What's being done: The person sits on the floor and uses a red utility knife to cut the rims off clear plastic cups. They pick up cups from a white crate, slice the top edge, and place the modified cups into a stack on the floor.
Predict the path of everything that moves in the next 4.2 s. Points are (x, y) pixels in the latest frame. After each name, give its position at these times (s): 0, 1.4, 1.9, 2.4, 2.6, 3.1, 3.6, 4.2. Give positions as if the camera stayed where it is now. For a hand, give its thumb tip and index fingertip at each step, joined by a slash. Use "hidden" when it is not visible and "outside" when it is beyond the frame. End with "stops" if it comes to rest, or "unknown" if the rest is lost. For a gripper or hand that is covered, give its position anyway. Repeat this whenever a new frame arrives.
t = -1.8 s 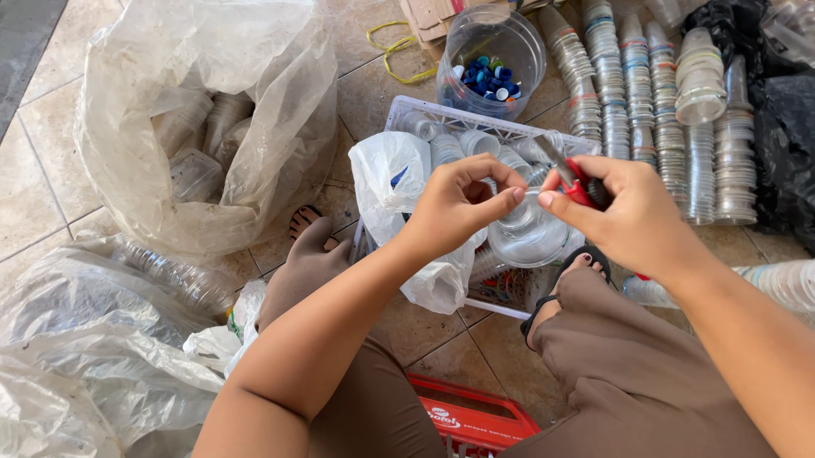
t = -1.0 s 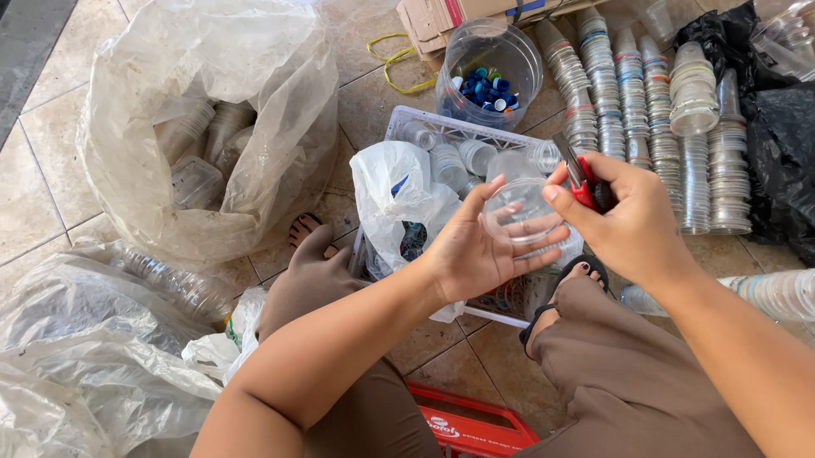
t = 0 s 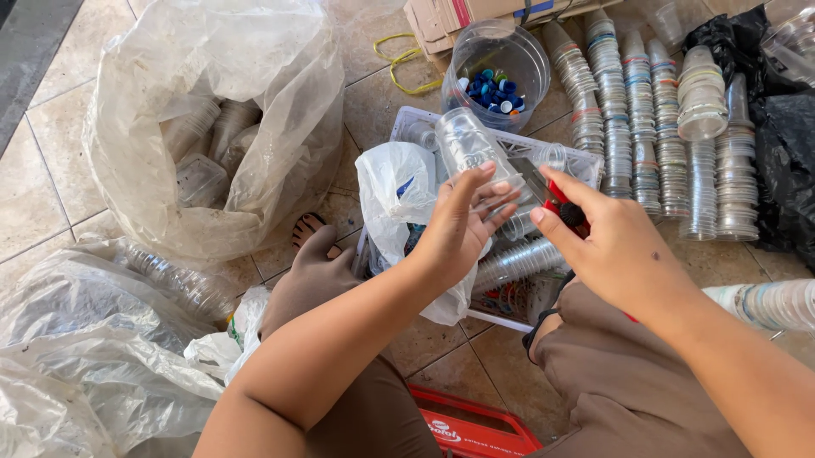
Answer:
red utility knife: (558, 201) (596, 255) (598, 264) (596, 263) (595, 258) (588, 255) (592, 253) (585, 253)
clear plastic cup: (480, 158) (489, 144) (479, 134) (486, 136) (493, 146) (480, 134) (490, 136) (495, 146)
left hand: (483, 170)/(486, 169) (509, 169)/(508, 163) (509, 164)/(474, 140) (508, 168)/(469, 143) (517, 178)/(479, 146) (499, 160)/(474, 138) (500, 167)/(486, 140) (495, 162)/(486, 147)
right hand: (540, 218)/(546, 175) (561, 196)/(534, 196) (559, 203)/(534, 191) (559, 206)/(536, 188) (556, 204)/(535, 189) (553, 210)/(532, 189) stops

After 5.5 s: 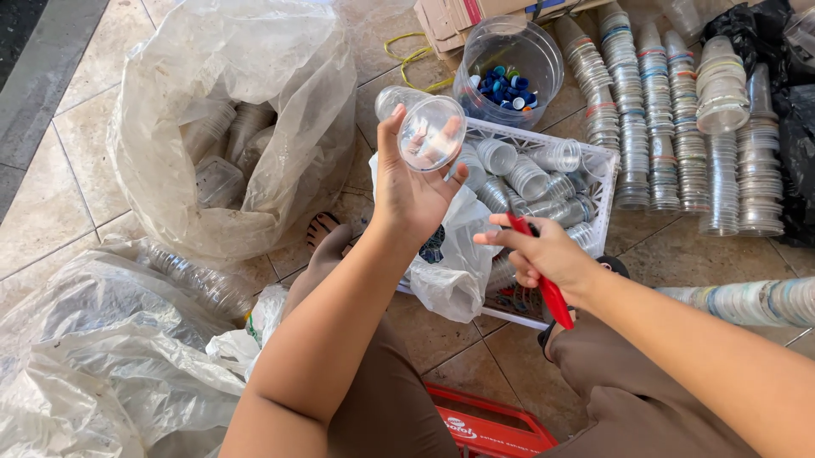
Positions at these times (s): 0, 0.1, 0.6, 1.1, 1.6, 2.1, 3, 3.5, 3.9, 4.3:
red utility knife: (541, 270) (547, 258) (600, 206) (629, 213) (664, 187) (629, 185) (624, 203) (622, 207) (633, 214) (627, 215)
clear plastic cup: (420, 127) (424, 125) (512, 186) (544, 230) (545, 204) (484, 170) (472, 179) (478, 192) (479, 207) (482, 204)
left hand: (398, 104)/(429, 119) (400, 104)/(432, 121) (482, 158)/(511, 163) (507, 190)/(531, 163) (524, 184)/(525, 157) (462, 153)/(477, 134) (495, 204)/(457, 146) (504, 226)/(463, 161) (509, 250)/(470, 171) (506, 242)/(477, 150)
right hand: (487, 233)/(492, 220) (499, 217)/(497, 206) (556, 192)/(561, 192) (578, 220)/(588, 217) (608, 194)/(618, 167) (625, 192)/(594, 159) (567, 217)/(583, 153) (571, 221)/(587, 155) (584, 230)/(590, 165) (582, 231)/(581, 169)

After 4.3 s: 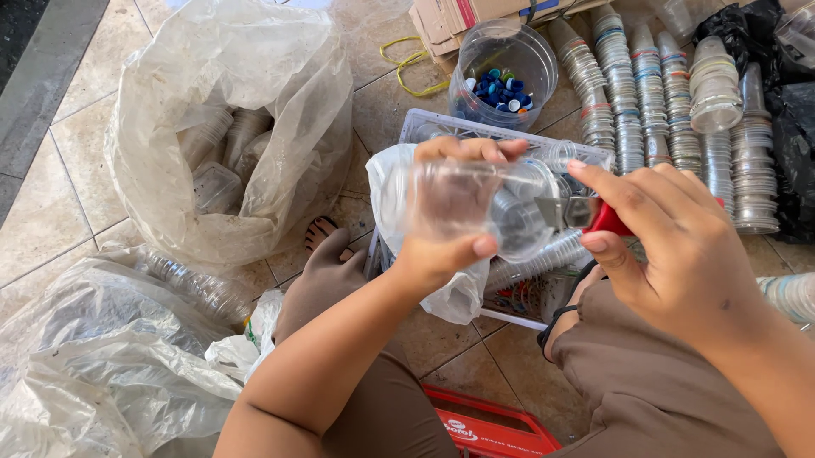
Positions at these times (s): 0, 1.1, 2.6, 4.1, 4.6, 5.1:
red utility knife: (618, 215) (614, 211) (596, 226) stops
clear plastic cup: (471, 207) (471, 187) (451, 187) (440, 183) (439, 184) (447, 193)
left hand: (496, 245)/(465, 153) (500, 224)/(472, 142) (471, 220)/(439, 127) (463, 211)/(421, 130) (465, 211)/(419, 133) (475, 223)/(430, 142)
right hand: (573, 231)/(570, 170) (573, 217)/(577, 165) (552, 240)/(552, 180) (553, 238)/(561, 180) stops

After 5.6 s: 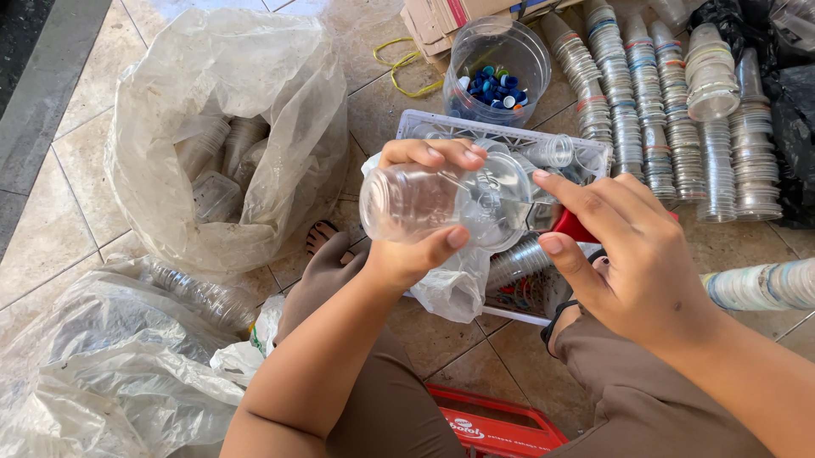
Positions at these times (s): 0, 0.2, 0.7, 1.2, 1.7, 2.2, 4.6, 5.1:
red utility knife: (579, 223) (581, 224) (608, 223) (602, 217) (586, 231) (649, 193) hidden hidden
clear plastic cup: (446, 200) (449, 208) (438, 198) (471, 222) (469, 217) (480, 226) hidden hidden
left hand: (465, 234)/(435, 164) (470, 243)/(442, 172) (452, 229)/(428, 158) (509, 251)/(475, 194) (513, 240)/(468, 193) (509, 259)/(486, 196) unknown
right hand: (539, 238)/(537, 178) (543, 240)/(540, 180) (584, 227)/(549, 184) (547, 235)/(549, 233) (534, 246)/(531, 244) (623, 186)/(622, 194) unknown

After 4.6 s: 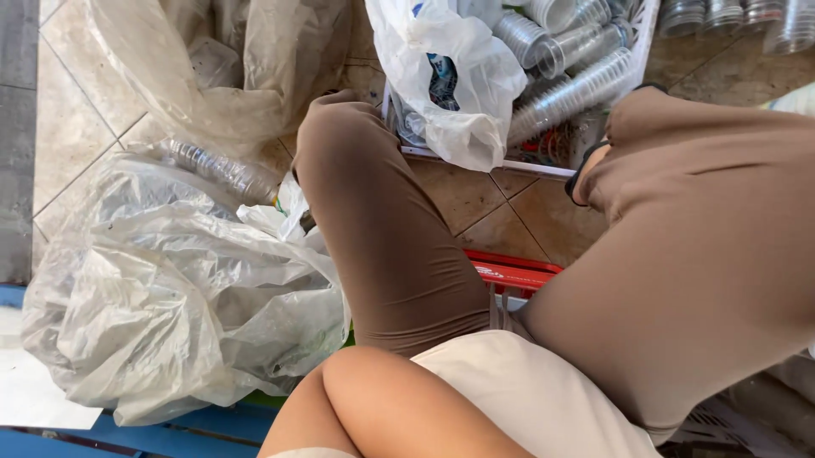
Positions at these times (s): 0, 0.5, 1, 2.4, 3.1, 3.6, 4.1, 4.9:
clear plastic cup: hidden hidden hidden outside (673, 26) (539, 124) (510, 138) hidden
stack of clear plastic cups: (572, 97) (572, 97) (572, 97) (572, 97) (572, 97) (565, 108) (544, 115) (623, 65)

